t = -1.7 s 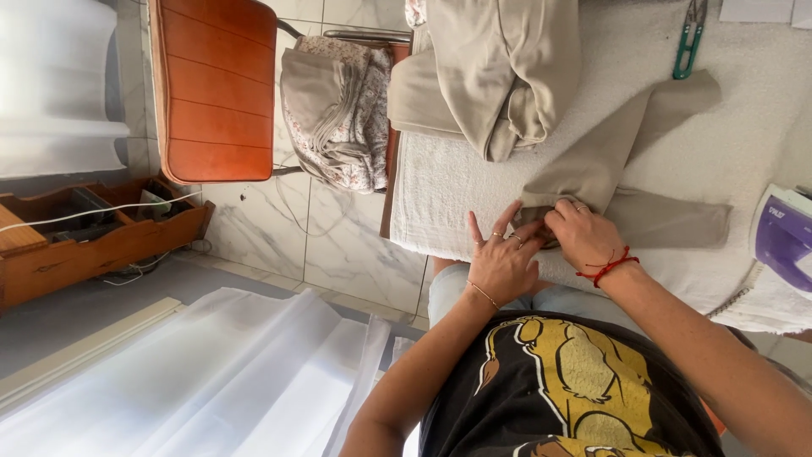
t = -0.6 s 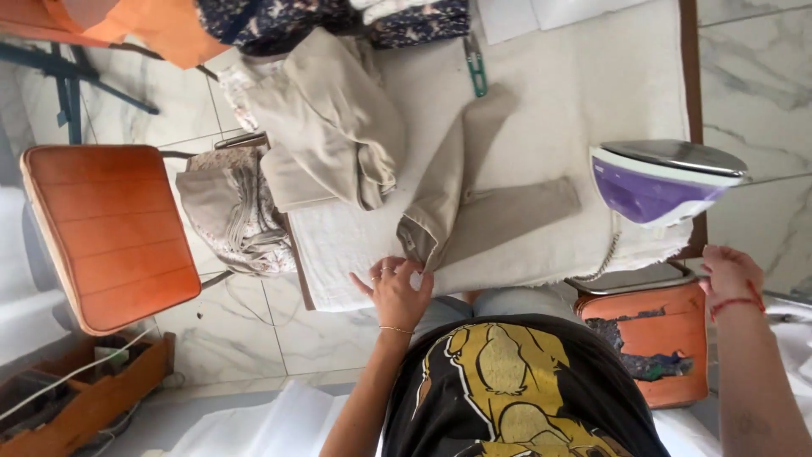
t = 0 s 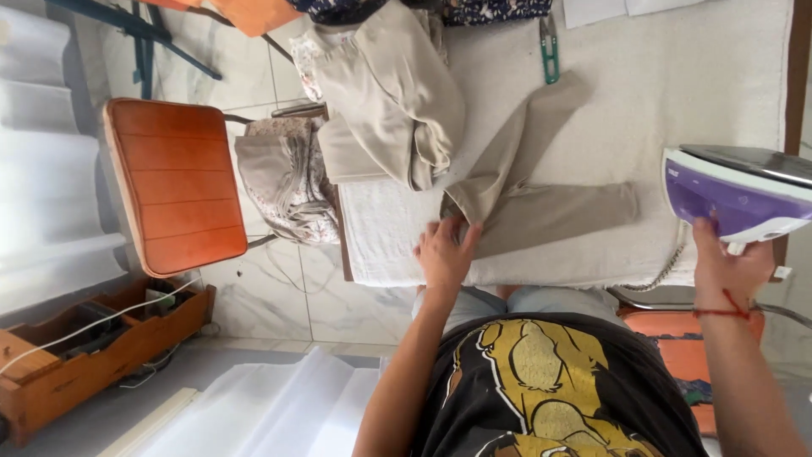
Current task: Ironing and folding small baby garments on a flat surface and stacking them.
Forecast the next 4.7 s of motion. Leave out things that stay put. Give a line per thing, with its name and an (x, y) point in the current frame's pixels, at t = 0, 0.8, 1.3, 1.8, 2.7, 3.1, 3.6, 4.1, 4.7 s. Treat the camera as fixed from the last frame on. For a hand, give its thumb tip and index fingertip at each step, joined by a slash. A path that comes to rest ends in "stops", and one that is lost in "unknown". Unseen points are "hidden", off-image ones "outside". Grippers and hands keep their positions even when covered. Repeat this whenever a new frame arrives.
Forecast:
purple and white iron: (736, 194) (553, 221) (555, 206) (513, 230) (738, 186) (738, 186) (711, 183) (516, 186) (532, 190)
beige baby pants: (520, 193) (490, 180) (490, 180) (502, 175) (570, 217) (528, 244) (527, 205) (474, 214) (479, 208)
left hand: (475, 226)/(462, 233) (447, 217)/(446, 211) (439, 212)/(432, 206) (437, 204)/(425, 203) (544, 237)/(531, 231) (495, 205)/(487, 182) (483, 164)/(490, 137) (459, 155)/(470, 129) (464, 174)/(451, 156)
right hand: (698, 222)/(728, 214) (546, 258)/(567, 237) (548, 240)/(570, 215) (506, 267)/(520, 247) (596, 204)/(603, 141) (593, 274)/(592, 264) (701, 185)/(742, 149) (515, 201)/(521, 165) (529, 194)/(539, 160)

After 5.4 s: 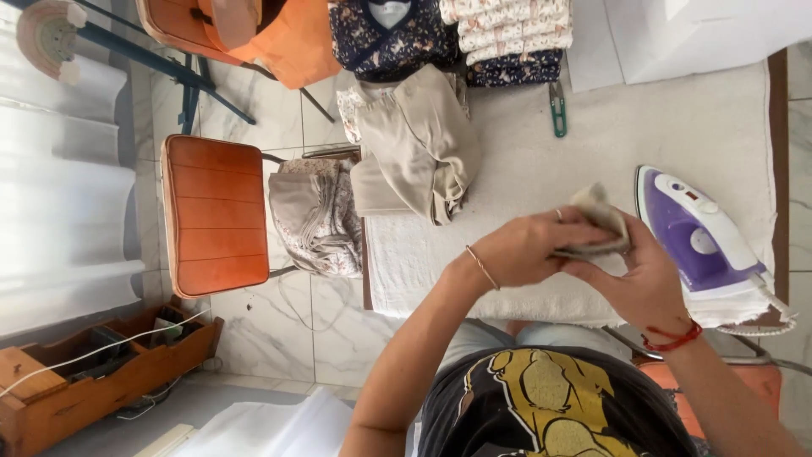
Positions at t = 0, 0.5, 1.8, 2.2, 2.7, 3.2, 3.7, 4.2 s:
beige baby pants: (596, 228) (584, 222) (498, 283) (496, 270) (495, 269) (503, 256) stops
left hand: (576, 252)/(609, 240) (542, 263)/(542, 225) (426, 325)/(413, 319) (417, 265)/(404, 264) (425, 259)/(408, 248) (406, 279)/(412, 292) (429, 270)/(416, 266) (453, 261)/(458, 252)
right hand: (572, 261)/(593, 207) (596, 239)/(608, 212) (579, 314)/(577, 313) (554, 267)/(558, 261) (546, 266)/(563, 247) (585, 270)/(578, 266) (577, 256)/(593, 250) (543, 258)/(543, 252)

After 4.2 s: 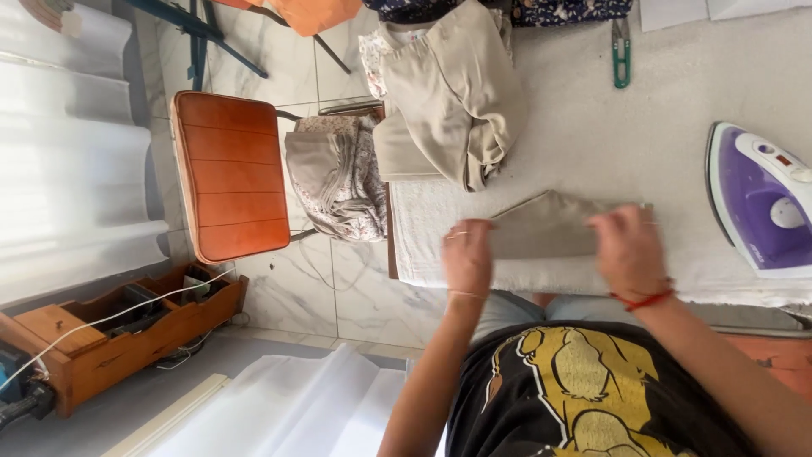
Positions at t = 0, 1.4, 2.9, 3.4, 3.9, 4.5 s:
beige baby pants: (548, 227) (582, 225) (661, 24) stops
beige baby pants: (454, 91) (454, 91) (474, 93) (619, 186) (637, 139) (549, 235)
left hand: (487, 234)/(493, 224) (583, 228)/(588, 198) (468, 70)/(457, 68) (663, 224)/(696, 120) (609, 86)/(619, 72) (484, 264)/(497, 269)
right hand: (588, 230)/(589, 224) (612, 217)/(629, 204) (575, 206)/(573, 173) (658, 197)/(659, 185) (763, 218)/(770, 199) (693, 286)/(689, 275)

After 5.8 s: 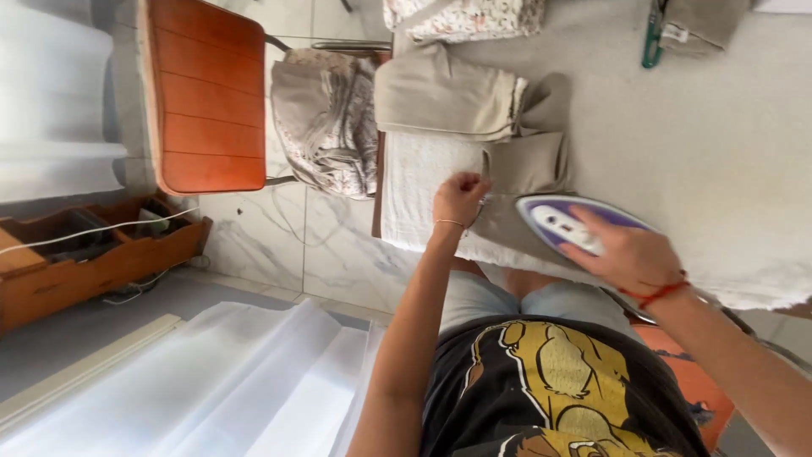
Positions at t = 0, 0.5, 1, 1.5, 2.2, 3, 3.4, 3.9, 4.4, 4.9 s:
purple and white iron: (577, 231) (558, 234) (676, 284) (762, 201) (762, 201) (617, 218) (541, 209) (536, 200) (675, 215) (733, 203)
beige baby pants: (520, 184) (525, 180) (544, 207) (576, 218) (534, 226) (510, 203) (489, 194) (485, 199) (519, 201) (585, 225)
left hand: (486, 188)/(480, 187) (487, 188)/(479, 188) (481, 182)/(472, 180) (544, 199)/(530, 202) (471, 207)/(463, 187) (473, 192)/(468, 161) (453, 191)/(440, 182) (452, 190)/(440, 191) (465, 209)/(440, 213) (545, 225)/(573, 213)
right hand: (567, 260)/(570, 219) (539, 258)/(535, 225) (672, 285)/(692, 252) (653, 198)/(657, 149) (620, 269)/(622, 255) (613, 240)/(618, 193) (533, 229)/(526, 193) (526, 222)/(523, 186) (667, 220)/(690, 185) (539, 260)/(556, 207)

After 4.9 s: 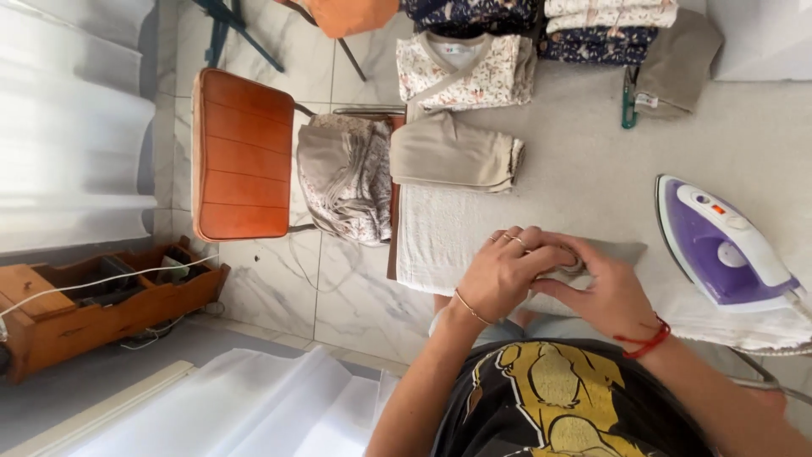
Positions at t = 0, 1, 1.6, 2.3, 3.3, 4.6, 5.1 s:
beige baby pants: (577, 259) (520, 244) (534, 270) (524, 250) (520, 253) (516, 242) (524, 252)
left hand: (542, 259)/(565, 248) (450, 243)/(436, 237) (461, 322)/(455, 308) (451, 245)/(456, 241) (454, 234)/(437, 231) (602, 258)/(602, 234) (522, 273)/(507, 278)
right hand: (539, 290)/(552, 244) (596, 254)/(593, 229) (622, 301)/(604, 304) (589, 252)/(602, 225) (536, 251)/(533, 240) (605, 255)/(609, 248) (544, 281)/(557, 269)

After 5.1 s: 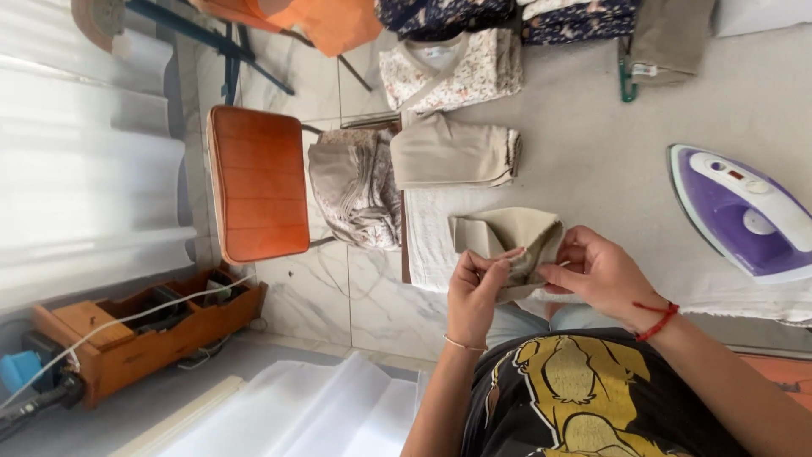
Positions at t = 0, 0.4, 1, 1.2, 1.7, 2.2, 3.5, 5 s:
beige baby pants: (514, 244) (501, 263) (501, 267) (499, 281) (545, 280) (563, 245) (587, 265) (574, 187)
left hand: (513, 266)/(497, 272) (461, 291)/(472, 277) (458, 335)/(478, 281) (451, 351)/(461, 274) (497, 353)/(516, 322) (507, 279)/(529, 251) (530, 345)/(537, 265) (570, 275)/(578, 252)
right hand: (539, 272)/(553, 258) (553, 288)/(532, 280) (599, 325)/(576, 313) (617, 350)/(573, 319) (592, 344)/(590, 318) (616, 272)/(594, 234) (641, 330)/(663, 301) (628, 257)/(615, 256)

